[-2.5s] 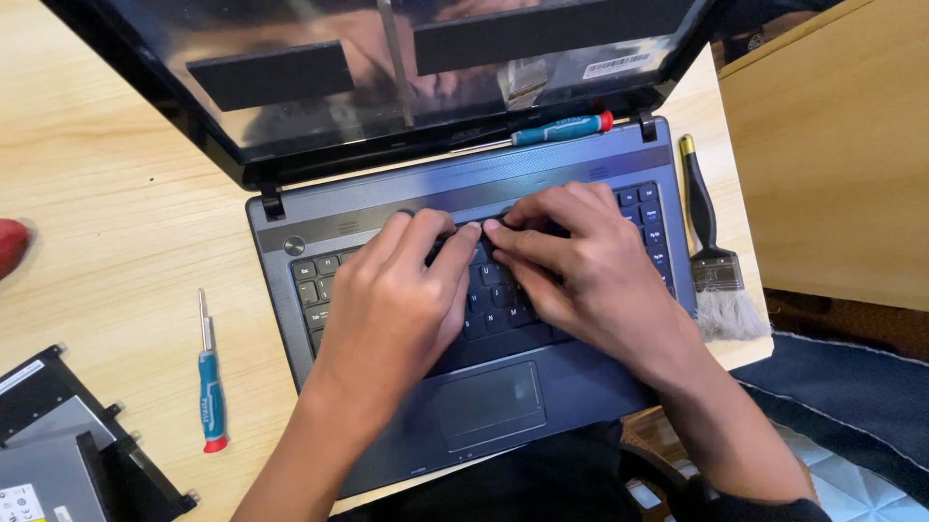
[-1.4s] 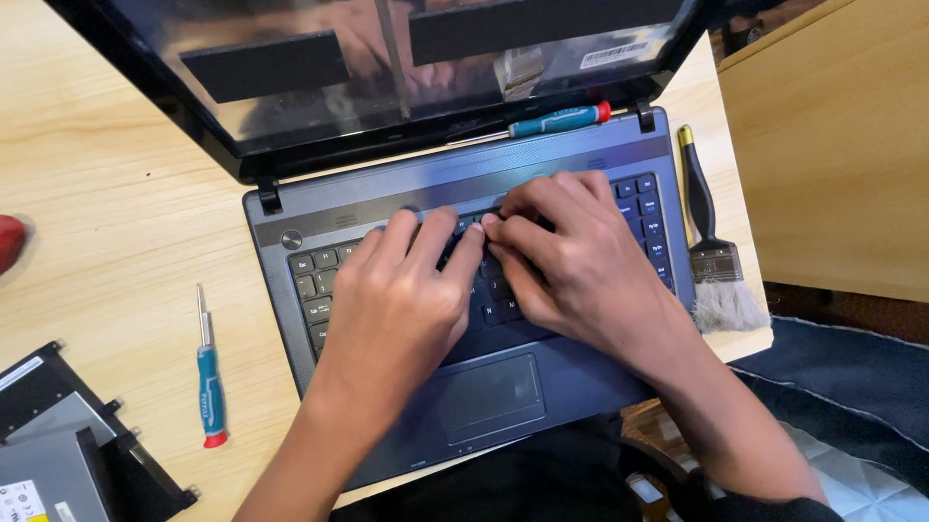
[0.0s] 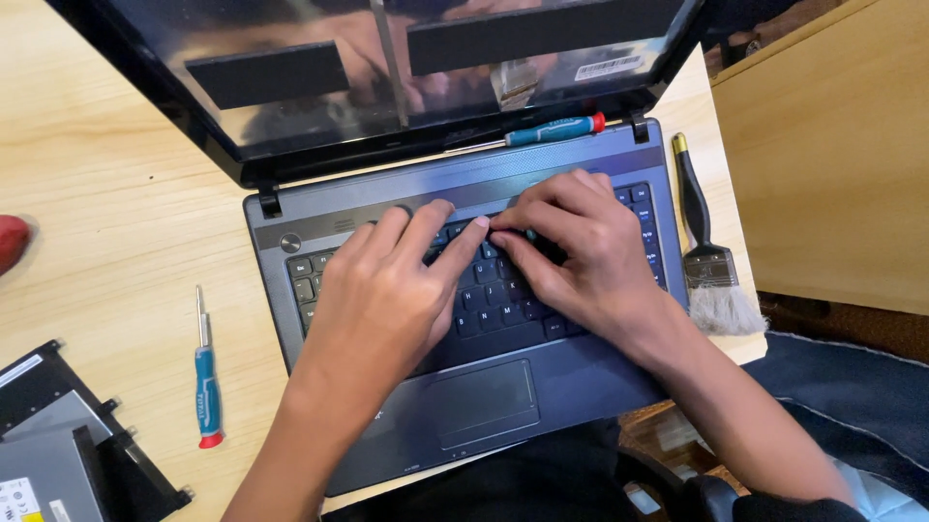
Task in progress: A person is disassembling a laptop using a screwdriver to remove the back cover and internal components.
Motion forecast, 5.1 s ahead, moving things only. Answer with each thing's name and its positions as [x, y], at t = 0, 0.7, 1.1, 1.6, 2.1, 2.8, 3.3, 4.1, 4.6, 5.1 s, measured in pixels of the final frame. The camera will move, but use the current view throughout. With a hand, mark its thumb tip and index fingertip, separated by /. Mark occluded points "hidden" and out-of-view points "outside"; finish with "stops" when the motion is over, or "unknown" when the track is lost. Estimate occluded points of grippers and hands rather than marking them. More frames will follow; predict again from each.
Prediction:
small black keycap: [486, 225] [486, 225] [486, 225] hidden hidden [483, 223] hidden hidden [489, 223] [491, 247]
left hand: [451, 258]/[479, 222] [436, 282]/[476, 223] [466, 263]/[475, 227] [492, 221]/[483, 216] [478, 234]/[478, 202] [481, 230]/[472, 213] [471, 227]/[475, 197] [481, 221]/[484, 198] [492, 235]/[486, 222] [501, 261]/[506, 238]
right hand: [493, 232]/[494, 223] [503, 239]/[490, 226] [503, 244]/[501, 244] [564, 205]/[546, 204] [575, 198]/[558, 211] [572, 195]/[553, 206] [571, 186]/[552, 196] [568, 195]/[551, 205] [580, 190]/[562, 200] [499, 259]/[498, 265]

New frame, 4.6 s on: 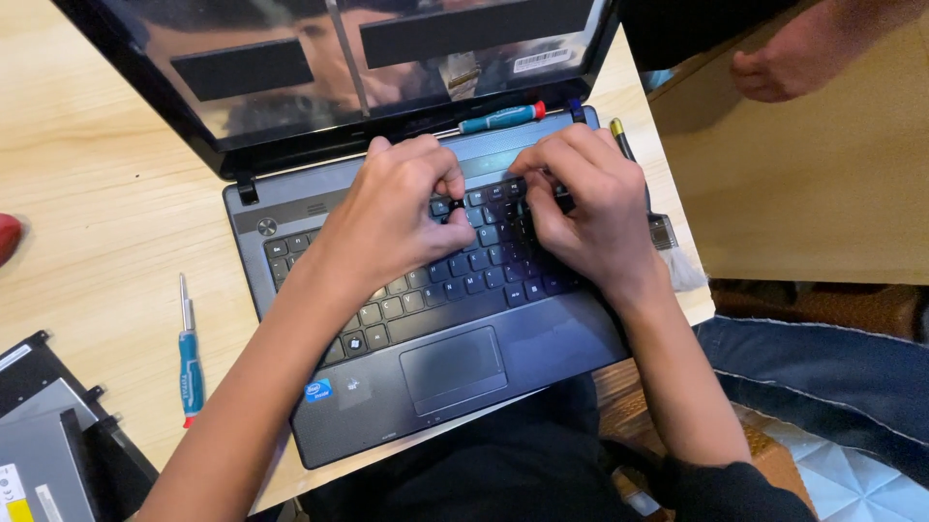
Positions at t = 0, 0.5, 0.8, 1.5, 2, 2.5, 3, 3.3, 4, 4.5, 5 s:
black-handled paintbrush: [658, 223] [658, 223] [658, 223] [469, 176] [511, 139] [509, 194] [439, 304] [732, 193] [597, 230] [645, 227] [629, 239]
small black keycap: [456, 203] [456, 216] [439, 192] [406, 177] [393, 180] [378, 174] [393, 173] [396, 179] [404, 195] [433, 206] [458, 213]
left hand: [461, 217]/[455, 204] [466, 231]/[469, 211] [436, 202]/[432, 182] [404, 180]/[410, 167] [394, 186]/[397, 173] [373, 174]/[383, 156] [389, 178]/[398, 150] [416, 198]/[443, 172] [400, 201]/[413, 170] [427, 212]/[431, 186] [463, 229]/[473, 207]
right hand: [534, 168]/[517, 176] [461, 223]/[458, 224] [577, 185]/[582, 154] [443, 206]/[466, 180] [464, 169]/[488, 147] [511, 218]/[495, 191] [418, 309]/[411, 304] [683, 197]/[713, 178] [591, 243]/[595, 207] [679, 201]/[659, 173] [638, 197]/[649, 167]

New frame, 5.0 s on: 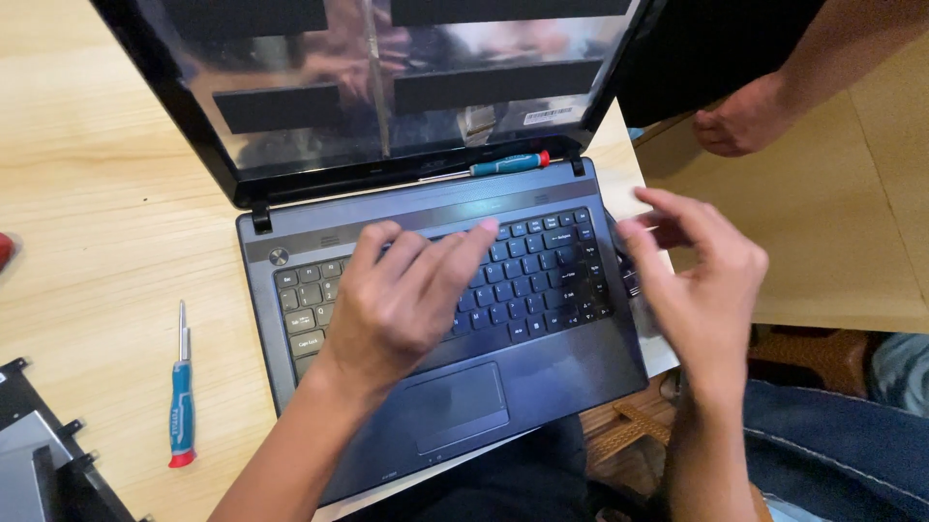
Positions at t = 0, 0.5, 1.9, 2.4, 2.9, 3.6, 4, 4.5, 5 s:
small black keycap: [462, 231] [480, 237] [459, 240] [461, 233] [466, 237] stops
left hand: [473, 244]/[487, 224] [447, 258]/[442, 232] [434, 259]/[450, 238] [440, 268]/[454, 232] [451, 272]/[461, 241] [445, 274]/[465, 230] [457, 268]/[463, 236] [452, 275]/[465, 237] [459, 269]/[465, 232]
right hand: [624, 222]/[633, 196] [488, 244]/[477, 220] [476, 244]/[468, 235] [481, 266]/[464, 239] [496, 265]/[472, 241] [501, 271]/[472, 238] [484, 288]/[467, 245] [499, 261]/[475, 240] [488, 260]/[472, 234]

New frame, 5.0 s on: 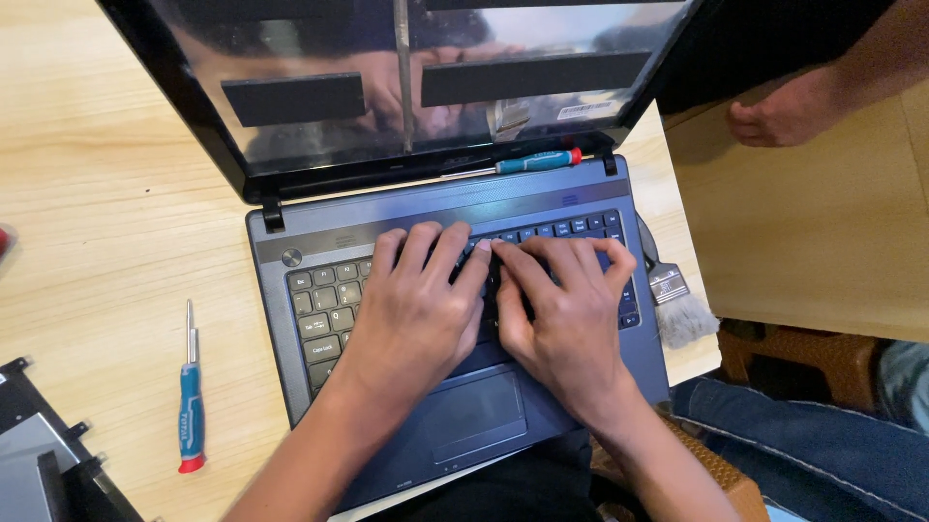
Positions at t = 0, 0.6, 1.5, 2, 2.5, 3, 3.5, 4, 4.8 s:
right hand: [507, 271]/[491, 243] [507, 265]/[498, 248] [497, 286]/[481, 240] [512, 275]/[477, 243] [513, 261]/[497, 241] [517, 263]/[498, 238] [522, 267]/[499, 244] [522, 253]/[518, 234] [514, 247]/[518, 236]

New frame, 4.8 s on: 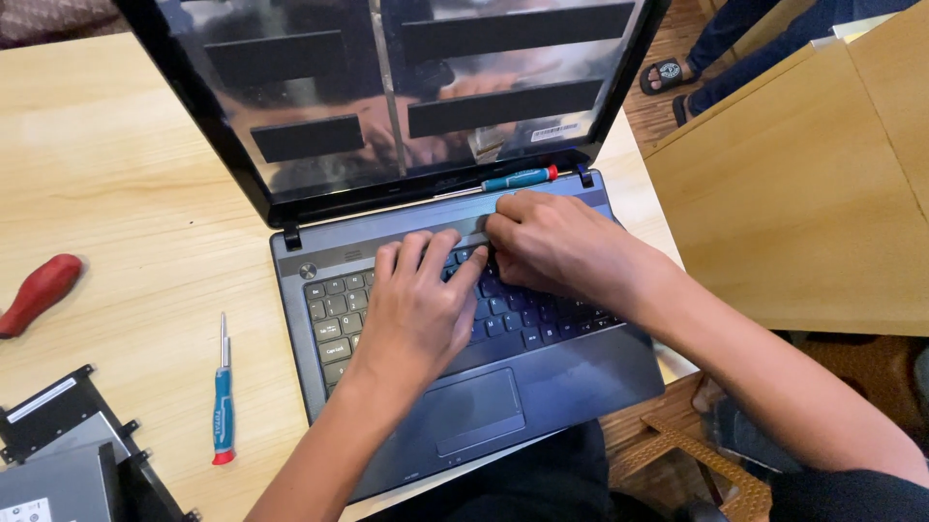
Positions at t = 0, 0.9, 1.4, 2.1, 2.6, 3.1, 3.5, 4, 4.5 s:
left hand: [462, 284]/[481, 258] [465, 282]/[484, 258] [490, 238]/[486, 224] [488, 255]/[484, 241] [485, 255]/[487, 227] [486, 245]/[480, 228] [488, 250]/[485, 223] [493, 252]/[480, 225] [492, 249]/[480, 246]
right hand: [504, 253]/[507, 243] [496, 252]/[504, 243] [502, 228]/[507, 218] [543, 213]/[532, 209] [547, 208]/[534, 207] [543, 208]/[529, 208] [543, 209]/[530, 208] [543, 209]/[530, 211] [580, 199]/[568, 197]

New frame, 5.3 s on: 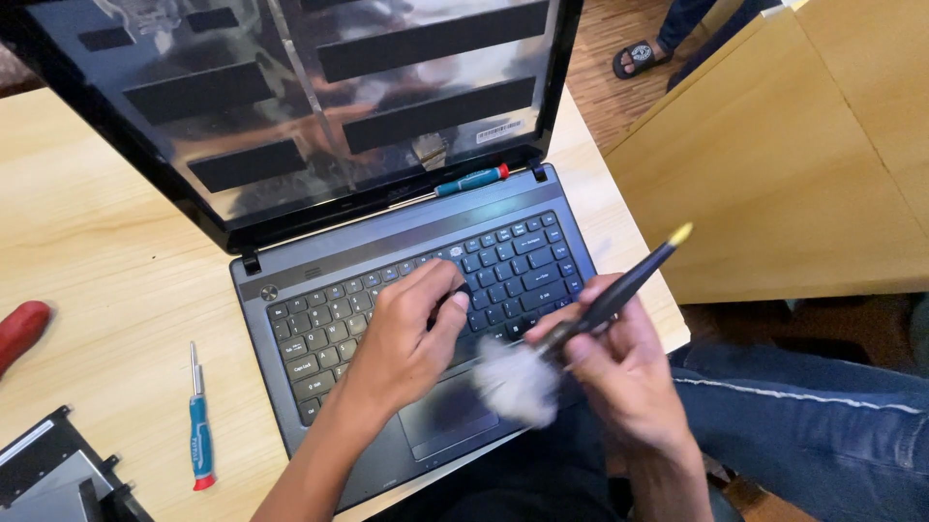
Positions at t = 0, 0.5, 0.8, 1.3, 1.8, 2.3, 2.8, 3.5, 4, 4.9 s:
black-handled paintbrush: [588, 318] [511, 346] [540, 320] [478, 243] [449, 213] [444, 236] [436, 242] [445, 234] [448, 221] [605, 246]
small black keycap: [463, 291] [436, 285] [486, 328] [401, 271] [391, 256] [389, 252] [391, 255] [399, 264] [409, 265] [414, 264]
left hand: [462, 294]/[450, 315] [429, 285]/[439, 309] [481, 330]/[476, 350] [396, 262]/[408, 294] [388, 251]/[396, 282] [385, 247]/[394, 278] [385, 251]/[390, 281] [397, 264]/[395, 295] [410, 269]/[402, 296] [409, 268]/[410, 293]
right hand: [571, 342]/[583, 302] [494, 355]/[505, 339] [501, 314]/[538, 308] [469, 265]/[486, 256] [448, 230]/[454, 214] [441, 250]/[453, 235] [441, 259]/[452, 245] [448, 258]/[462, 240] [448, 241]/[465, 228] [609, 253]/[608, 222]

